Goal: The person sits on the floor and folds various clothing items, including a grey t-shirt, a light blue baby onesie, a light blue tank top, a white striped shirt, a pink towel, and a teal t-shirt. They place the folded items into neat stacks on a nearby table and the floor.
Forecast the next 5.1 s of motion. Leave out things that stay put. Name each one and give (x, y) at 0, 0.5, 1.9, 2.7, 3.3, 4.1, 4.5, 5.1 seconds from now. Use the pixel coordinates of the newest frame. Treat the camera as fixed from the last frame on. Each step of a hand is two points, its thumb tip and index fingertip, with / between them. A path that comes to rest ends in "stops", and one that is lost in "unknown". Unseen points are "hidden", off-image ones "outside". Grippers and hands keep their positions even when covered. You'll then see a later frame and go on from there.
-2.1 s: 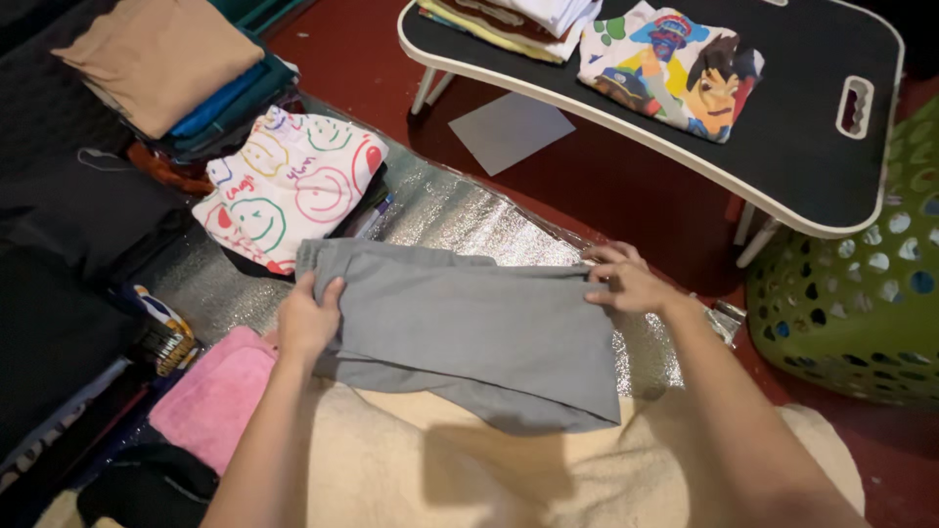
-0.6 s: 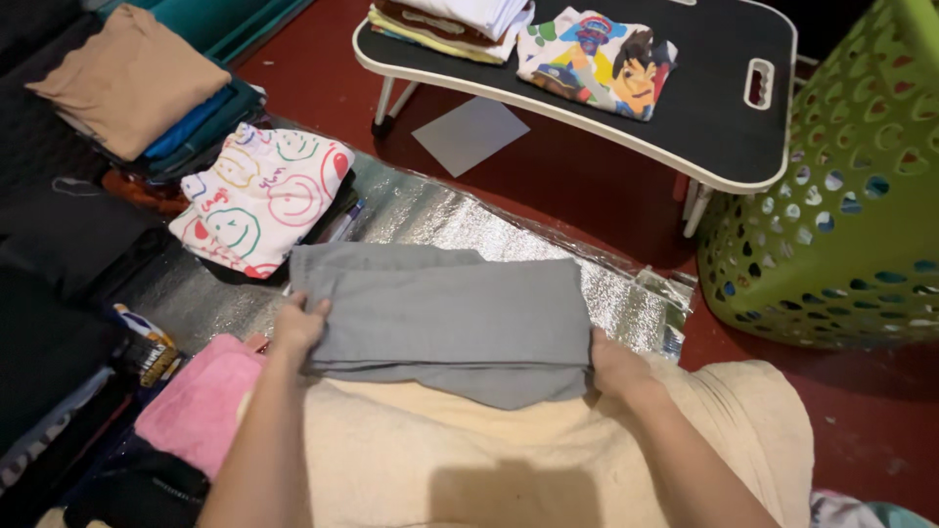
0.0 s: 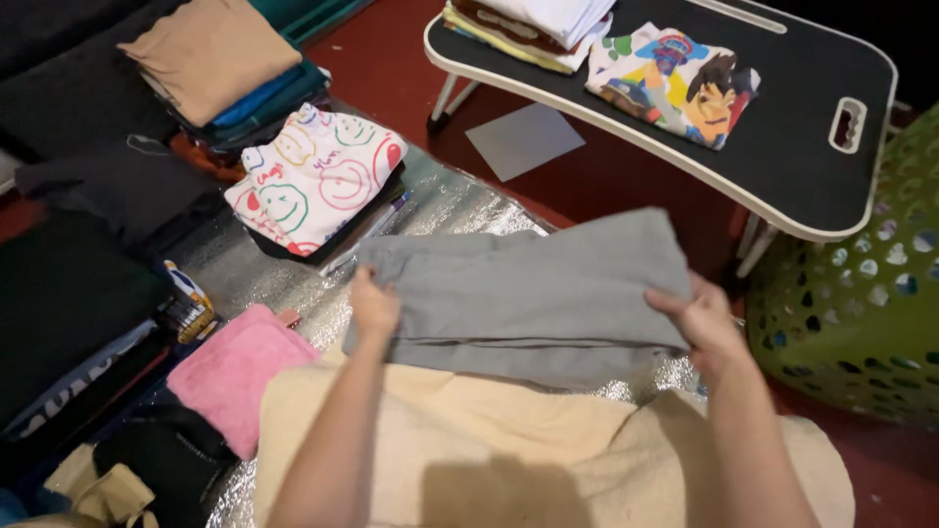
grey shorts: (521, 301) (493, 292) (433, 277) (269, 204) (241, 249) (256, 137) (258, 137) (301, 161)
left hand: (391, 284)/(373, 268) (541, 303)/(535, 272) (452, 297)/(445, 258) (310, 283)/(353, 273) (261, 294)/(334, 278) (255, 174)/(246, 189) (285, 232)/(262, 239) (479, 351)/(476, 327)
right hand: (646, 293)/(658, 270) (556, 267)/(590, 213) (485, 285)/(516, 268) (334, 215)/(318, 168) (417, 229)/(435, 236) (365, 147)/(391, 131) (413, 226)/(411, 244) (473, 335)/(442, 340)

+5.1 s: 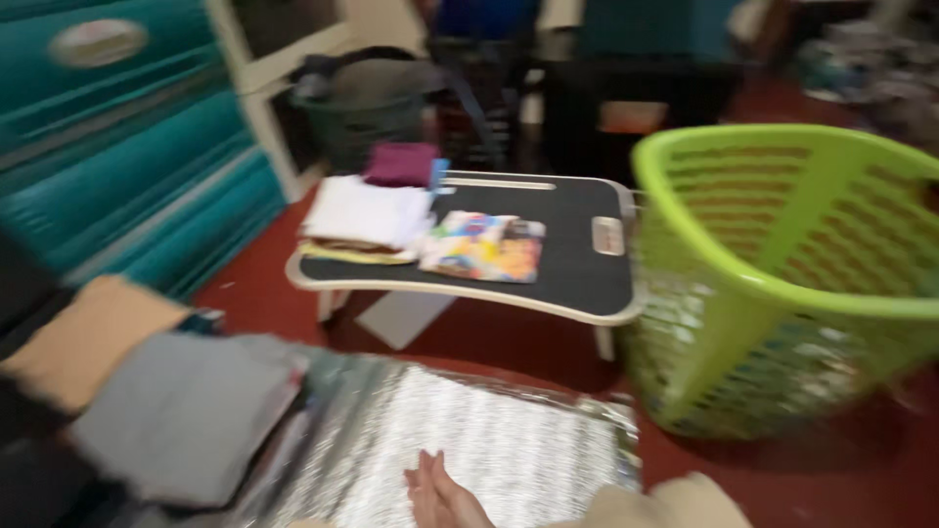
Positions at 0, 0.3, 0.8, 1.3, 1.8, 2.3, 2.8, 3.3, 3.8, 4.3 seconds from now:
green laundry basket: (785, 271) (785, 271) outside outside outside outside outside (764, 422) stops
pale blue printed baby pants: hidden hidden outside outside outside outside outside (503, 322) (435, 408) (415, 454)
bunch of teal, navy and pink clothes: hidden (858, 287) (858, 287) (858, 287) (859, 412) (914, 432) outside (583, 392) (511, 409) (527, 421)
light blue tank top: hidden hidden hidden hidden hidden hidden hidden hidden (483, 336) (498, 370)
left hand: (452, 472)/(445, 446) (523, 408)/(484, 354) (868, 279)/(763, 217) (805, 388)/(783, 276) (790, 419)/(771, 307) (813, 374)/(782, 273) (899, 295)/(853, 233) (841, 337)/(805, 290) outside outside
right hand: (443, 456)/(412, 468) (600, 407)/(587, 386) (891, 389)/(910, 386) (831, 386)/(829, 285) (810, 413)/(768, 315) (856, 374)/(844, 309) (870, 122)/outside (521, 317)/(528, 249) (503, 410)/(488, 381) (481, 450)/(484, 404)

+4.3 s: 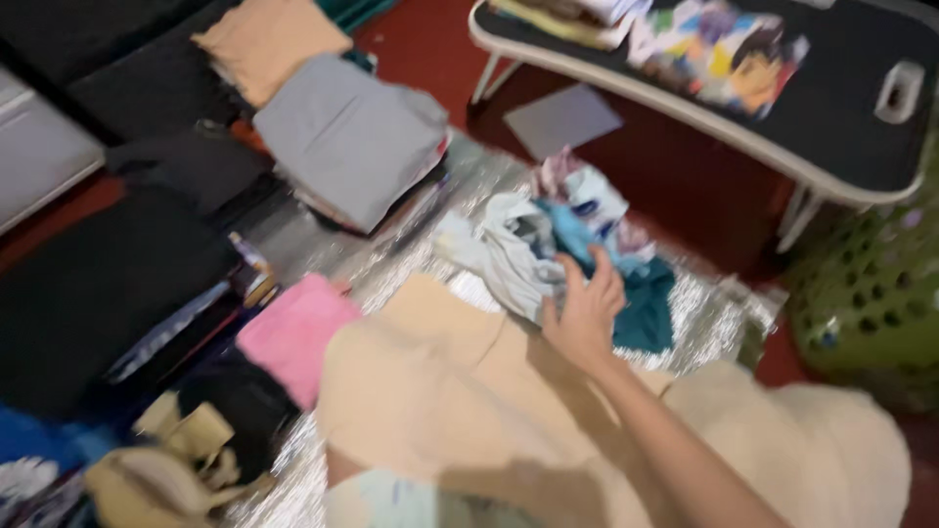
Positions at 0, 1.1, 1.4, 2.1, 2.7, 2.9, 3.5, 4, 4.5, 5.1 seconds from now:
pale blue printed baby pants: (502, 257) (485, 330) (477, 328) (506, 331) (508, 347) (518, 351) (528, 335) (565, 313) (547, 307) (615, 204)
bunch of teal, navy and pink clothes: (609, 264) (558, 280) stops
light blue tank top: (575, 235) (560, 289) (613, 259) (628, 262) stops
beige towel: (528, 418) (528, 418) (528, 418) (475, 419) (504, 440) (535, 449) (528, 429) (594, 419) (534, 488) (534, 488)
left hand: (395, 358)/(388, 351) (488, 296)/(464, 266) (429, 253)/(428, 251) (312, 356)/(296, 364) (222, 462)/(205, 462) (284, 433)/(265, 415) (871, 414)/(806, 410) outside/(909, 454) (602, 319)/(601, 301) (483, 270)/(478, 251)
right hand: (547, 300)/(558, 257) (583, 335)/(584, 321) (681, 282)/(693, 261) (563, 329)/(565, 314) (579, 322)/(579, 307) (591, 317)/(590, 307) (615, 338)/(606, 320) (608, 296)/(601, 283) (608, 300)/(607, 289) (750, 166)/(729, 145)

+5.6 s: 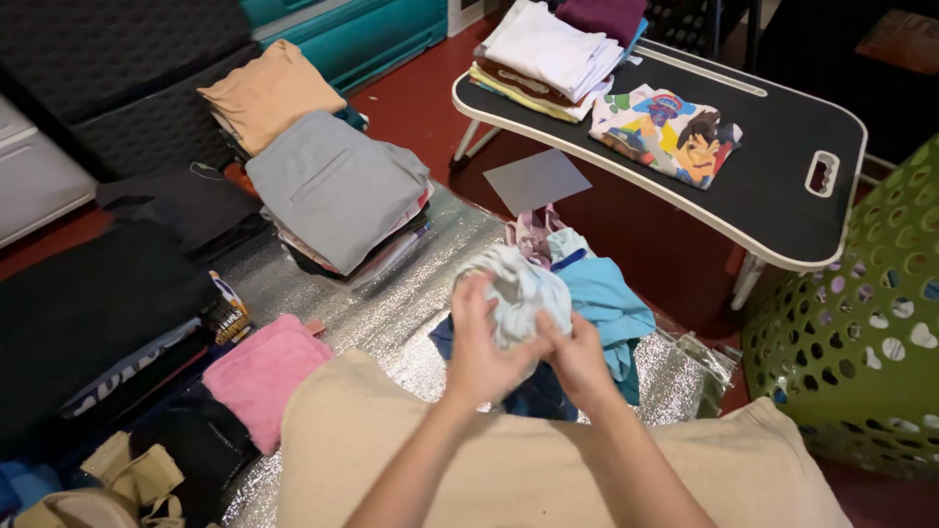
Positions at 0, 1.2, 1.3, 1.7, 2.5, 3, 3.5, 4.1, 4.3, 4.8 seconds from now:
pale blue printed baby pants: (514, 301) (569, 352) (574, 342) (568, 307) (507, 299) (499, 323) (523, 322) (499, 296) (516, 296) (536, 312)
left hand: (539, 341)/(489, 282) (651, 470)/(657, 471) (651, 471)/(664, 456) (588, 373)/(591, 361) (360, 268)/(401, 266) (514, 319)/(513, 300) (432, 264)/(444, 265) (557, 331)/(559, 333) (584, 359)/(582, 339) (554, 346)/(549, 324)
right hand: (540, 318)/(535, 307) (542, 301)/(534, 292) (545, 296)/(536, 289) (532, 265)/(516, 258) (639, 276)/(642, 263) (506, 321)/(517, 294) (611, 256)/(594, 269) (520, 304)/(503, 295) (523, 283)/(505, 273) (537, 254)/(514, 240)

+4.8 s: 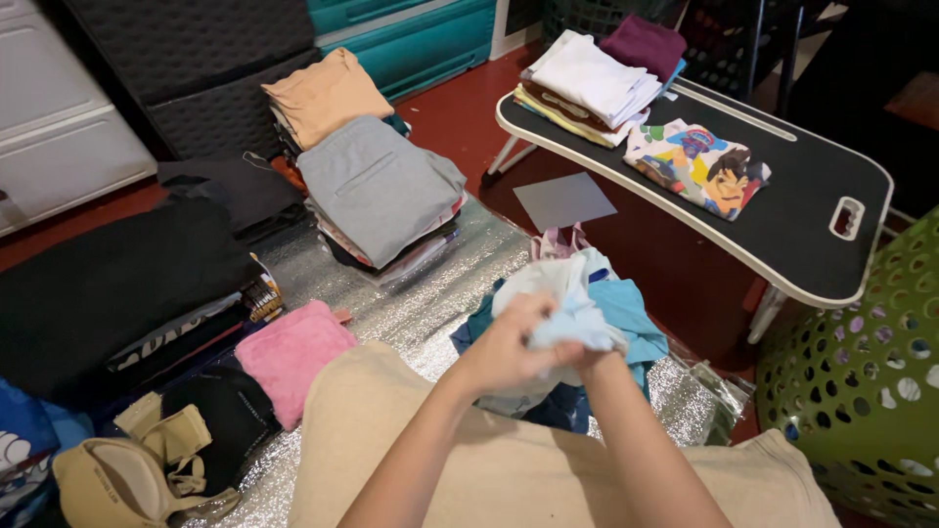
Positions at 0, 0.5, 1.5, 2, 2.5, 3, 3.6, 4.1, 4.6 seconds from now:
pale blue printed baby pants: (558, 315) (562, 360) (468, 308) (554, 323) (557, 335) (564, 322) (550, 313) (593, 270) (604, 275)
left hand: (574, 347)/(569, 328) (623, 363)/(635, 363) (435, 211)/(435, 217) (531, 272)/(505, 283) (501, 299)/(526, 276) (550, 255)/(555, 238) (590, 222)/(577, 201) (526, 351)/(524, 353) (484, 245)/(497, 251)
right hand: (563, 262)/(542, 248) (546, 338)/(528, 325) (682, 317)/(682, 309) (614, 263)/(601, 269) (642, 330)/(669, 331) (615, 293)/(626, 226) (598, 275)/(588, 255) (661, 172)/(649, 158) (717, 234)/(695, 199)

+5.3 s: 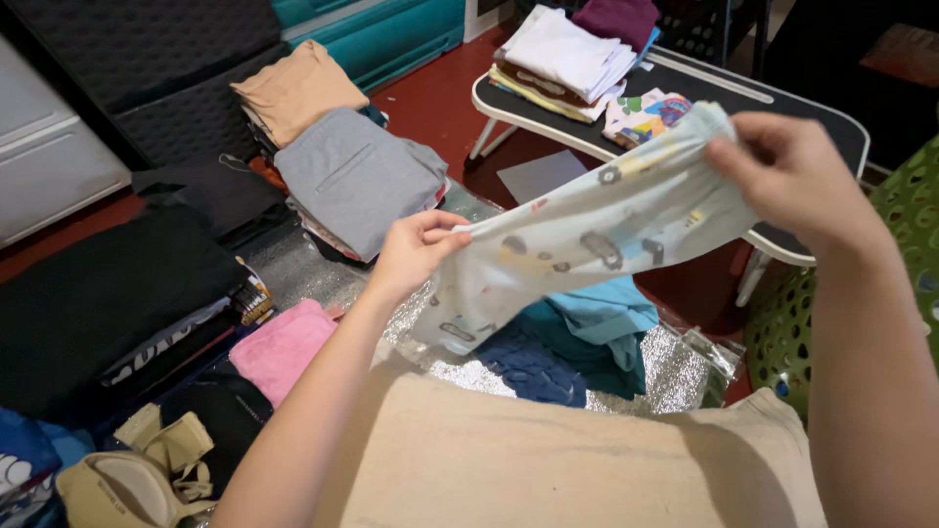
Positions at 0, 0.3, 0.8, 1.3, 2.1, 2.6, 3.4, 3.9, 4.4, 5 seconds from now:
pale blue printed baby pants: (580, 242) (590, 259) (570, 297) (570, 325) (497, 328) (507, 326) (517, 322) (521, 251) (512, 301) (506, 291)
left hand: (466, 237)/(468, 227) (473, 263)/(468, 249) (529, 236)/(525, 227) (608, 346)/(608, 312) (477, 301)/(475, 294) (461, 316)/(460, 303) (502, 307)/(487, 251) (501, 223)/(507, 205) (481, 333)/(485, 325) (470, 282)/(464, 292)
right hand: (713, 150)/(705, 146) (703, 155)/(692, 157) (727, 272)/(726, 256) (684, 319)/(700, 290) (519, 322)/(516, 291) (552, 316)/(560, 302) (545, 310)/(549, 297) (568, 244)/(578, 234) (556, 329)/(551, 315) (536, 266)/(547, 259)

